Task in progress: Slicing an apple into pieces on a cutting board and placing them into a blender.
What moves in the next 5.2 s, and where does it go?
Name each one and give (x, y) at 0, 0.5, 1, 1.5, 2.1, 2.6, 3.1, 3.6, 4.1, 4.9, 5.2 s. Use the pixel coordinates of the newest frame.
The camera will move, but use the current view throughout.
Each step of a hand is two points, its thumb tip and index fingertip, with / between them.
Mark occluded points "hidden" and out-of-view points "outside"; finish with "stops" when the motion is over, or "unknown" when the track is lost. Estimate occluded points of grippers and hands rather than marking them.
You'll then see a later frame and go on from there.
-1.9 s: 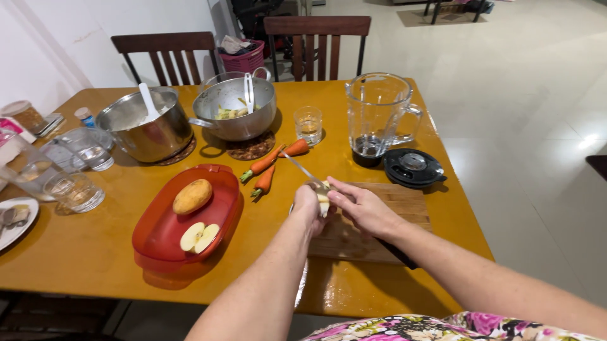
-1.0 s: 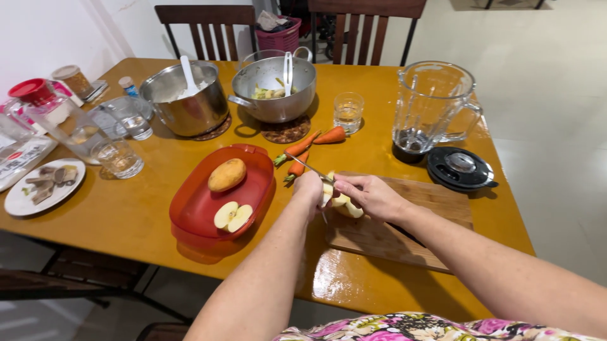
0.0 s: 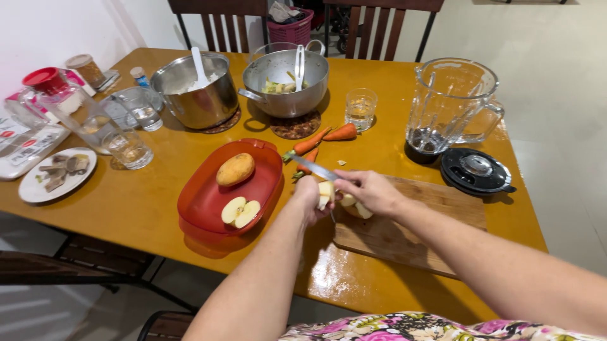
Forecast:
black-handled kitchen knife: (336, 178) (372, 189) (436, 214) (437, 230) (444, 233) (427, 225) (435, 256) (454, 246) (449, 243) (426, 212) (423, 206)
red-skinned apple quarter: (325, 192) (330, 182) (368, 194) (407, 206) (401, 206) stops
left hand: (319, 181)/(337, 183) (327, 172)/(336, 179) (404, 196)/(402, 183) (411, 203)/(402, 190) (410, 210)/(395, 192) (411, 212)/(393, 193) (407, 211)/(389, 194) (428, 226)/(394, 223) (415, 231)/(393, 225) (330, 187)/(330, 183) (360, 182)/(366, 174)
right hand: (337, 182)/(337, 172) (353, 166)/(366, 180) (425, 205)/(424, 211) (435, 228)/(429, 233) (446, 230)/(446, 239) (427, 223)/(428, 228) (436, 254)/(439, 260) (455, 241)/(452, 252) (447, 243)/(447, 249) (417, 223)/(419, 226) (413, 204)/(412, 206)

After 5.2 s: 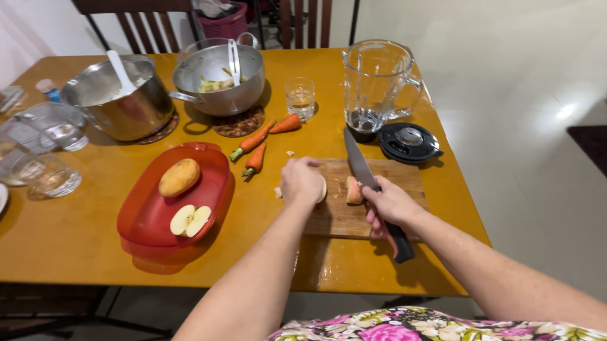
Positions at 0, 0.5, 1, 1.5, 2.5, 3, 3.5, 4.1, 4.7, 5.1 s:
black-handled kitchen knife: (373, 188) (377, 203) (369, 201) (360, 203) (372, 205) (358, 196) (369, 208) (387, 208) (381, 211) (377, 211)
left hand: (313, 174)/(317, 165) (353, 179)/(348, 171) (354, 184)/(345, 174) (352, 185)/(343, 174) (355, 181)/(346, 174) (350, 184)/(343, 173) (351, 185)/(345, 174) (339, 186)/(342, 177) (345, 200)/(341, 191) (346, 197)/(341, 194)
right hand: (364, 188)/(363, 189) (375, 200)/(374, 207) (368, 202)/(375, 208) (358, 206)/(365, 206) (371, 207)/(377, 213) (357, 198)/(365, 202) (370, 207)/(376, 215) (387, 209)/(393, 214) (382, 215)/(388, 215) (380, 214)/(385, 214)

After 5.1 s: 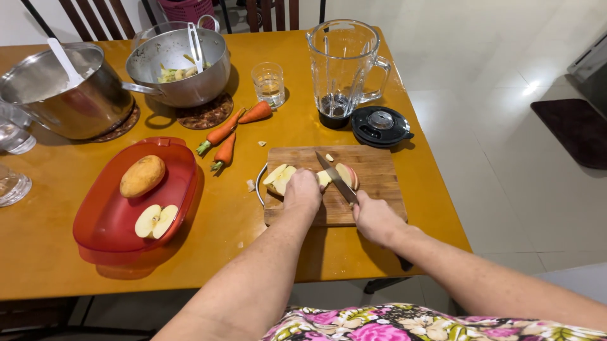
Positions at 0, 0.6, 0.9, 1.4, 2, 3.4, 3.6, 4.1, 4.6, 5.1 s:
black-handled kitchen knife: (353, 199) (349, 199) (350, 201) (346, 206) (344, 203) (340, 207) (340, 205) (349, 205) (366, 196) (370, 185)
red-skinned apple quarter: (322, 178) (322, 178) (322, 180) (320, 181) (321, 181) (319, 183) (318, 183) (322, 179) (330, 172) (325, 163)
left hand: (321, 187)/(316, 185) (321, 187)/(317, 183) (320, 188)/(315, 182) (317, 189)/(313, 183) (318, 189)/(313, 179) (311, 188)/(309, 183) (308, 188)/(308, 187) (317, 184)/(312, 173) (326, 178)/(329, 164) (328, 168)/(319, 153)
right hand: (356, 203)/(360, 202) (353, 205)/(359, 205) (352, 203)/(357, 204) (347, 209)/(353, 210) (345, 209)/(351, 208) (342, 209)/(347, 209) (341, 208)/(348, 208) (349, 206)/(353, 210) (368, 198)/(371, 205) (369, 188)/(368, 195)

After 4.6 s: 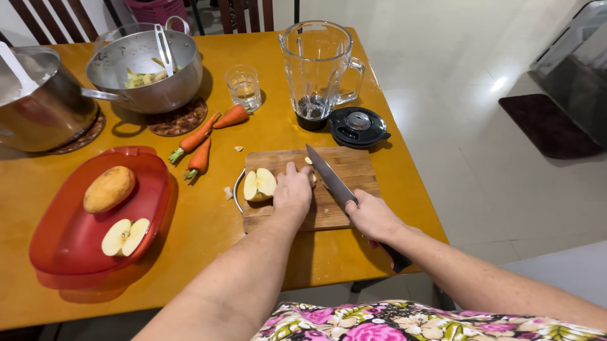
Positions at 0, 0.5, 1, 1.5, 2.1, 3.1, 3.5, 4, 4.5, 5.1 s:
black-handled kitchen knife: (348, 200) (352, 189) (367, 189) (349, 191) (339, 197) (330, 201) (329, 197) (323, 199) (321, 195) (318, 199)
red-skinned apple quarter: (312, 177) (306, 168) (329, 181) (314, 173) (308, 175) (295, 181) stops
left hand: (308, 184)/(311, 169) (309, 174)/(300, 158) (323, 163)/(303, 156) (317, 170)/(306, 175) (307, 170)/(301, 174) (282, 178)/(285, 177) (289, 190)/(283, 181) (289, 192)/(285, 185) (287, 193)/(284, 186) (284, 183)/(287, 181)
right hand: (350, 203)/(354, 209) (351, 192)/(350, 199) (366, 192)/(367, 200) (350, 194)/(351, 202) (338, 198)/(342, 204) (331, 204)/(335, 211) (331, 202)/(336, 205) (326, 204)/(332, 203) (323, 199)/(330, 201) (319, 201)/(327, 202)

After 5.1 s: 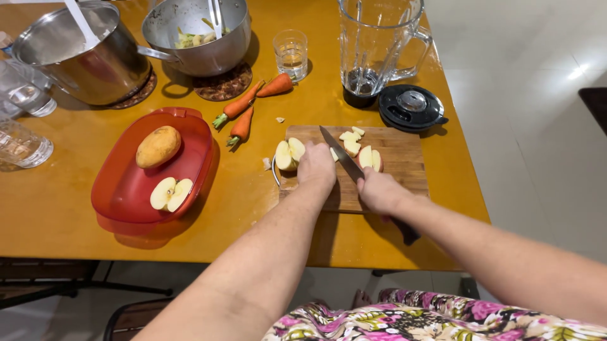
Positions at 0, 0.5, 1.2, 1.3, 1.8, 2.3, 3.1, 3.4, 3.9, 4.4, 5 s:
black-handled kitchen knife: (358, 175) (354, 180) (353, 183) (352, 182) (354, 180) (350, 179) (352, 180) (353, 182) (357, 173) (391, 165) (378, 158)
red-skinned apple quarter: (334, 154) (337, 155) (341, 153) (342, 153) (343, 152) (338, 152) (336, 153) (340, 151) (333, 152) (357, 141) (356, 153)
left hand: (323, 155)/(326, 154) (325, 154)/(326, 152) (328, 158)/(326, 155) (324, 157)/(324, 154) (328, 160)/(326, 156) (322, 159)/(323, 155) (321, 154)/(322, 154) (329, 160)/(324, 153) (320, 150)/(323, 148) (353, 154)/(346, 126) (355, 148)/(342, 149)
right hand: (359, 177)/(366, 180) (355, 183)/(363, 185) (356, 187)/(363, 189) (354, 187)/(362, 187) (358, 186)/(365, 183) (354, 183)/(361, 184) (355, 184)/(362, 186) (357, 185)/(363, 187) (357, 175)/(363, 180) (392, 168)/(390, 177) (378, 160)/(377, 169)

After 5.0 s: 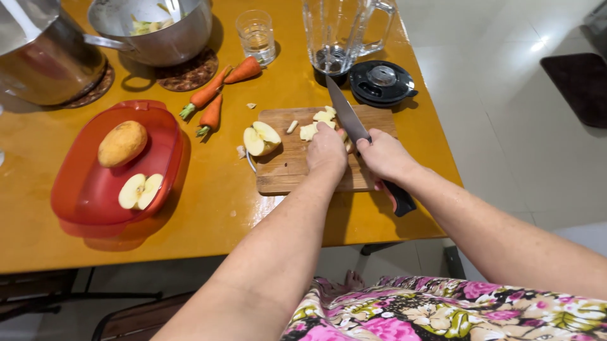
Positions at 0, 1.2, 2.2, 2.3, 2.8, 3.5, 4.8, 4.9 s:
black-handled kitchen knife: (361, 138) (350, 156) (341, 160) (342, 160) (342, 161) (338, 163) (345, 165) (351, 162)
red-skinned apple quarter: (340, 135) (321, 135) (316, 138) (316, 138) (318, 137) (314, 141) (342, 126) (342, 126)
left hand: (339, 130)/(326, 133) (312, 142)/(310, 128) (304, 141)/(306, 135) (302, 142)/(303, 138) (305, 137)/(307, 136) (300, 141)/(302, 142) (305, 139)/(305, 131) (308, 146)/(309, 129)
right hand: (361, 141)/(361, 150) (350, 160)/(357, 160) (344, 165)/(352, 164) (342, 164)/(351, 166) (344, 165)/(352, 167) (339, 166)/(348, 169) (348, 170)/(349, 179) (352, 164)/(352, 173)

